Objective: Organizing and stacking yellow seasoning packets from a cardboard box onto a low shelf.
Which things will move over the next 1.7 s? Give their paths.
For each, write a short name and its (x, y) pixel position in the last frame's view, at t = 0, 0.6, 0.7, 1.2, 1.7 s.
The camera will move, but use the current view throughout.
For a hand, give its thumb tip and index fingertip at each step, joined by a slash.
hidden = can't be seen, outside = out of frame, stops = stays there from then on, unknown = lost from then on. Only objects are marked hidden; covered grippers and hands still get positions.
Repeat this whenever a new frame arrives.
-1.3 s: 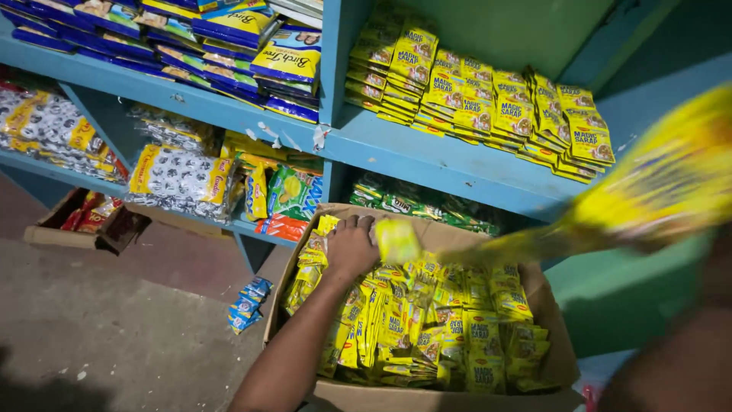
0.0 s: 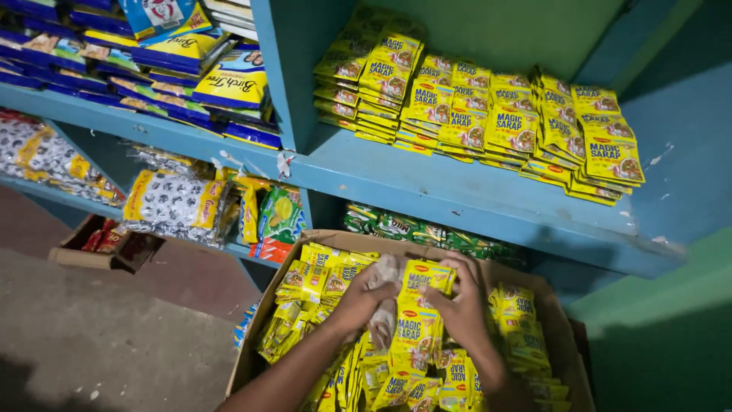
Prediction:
strip of yellow Magic Sarap seasoning packets: (420, 317) (435, 292) (437, 292) (443, 282) (424, 301)
grey wiping cloth: (384, 295) (394, 284) (399, 289) (382, 262) (410, 269)
left hand: (399, 285)/(403, 270) (406, 296)/(403, 264) (416, 308)/(407, 264) (388, 270)/(375, 242) (406, 291)/(404, 260)
right hand: (426, 287)/(441, 265) (438, 280)/(440, 271) (438, 283)/(438, 273) (459, 269)/(435, 257) (461, 285)/(404, 276)

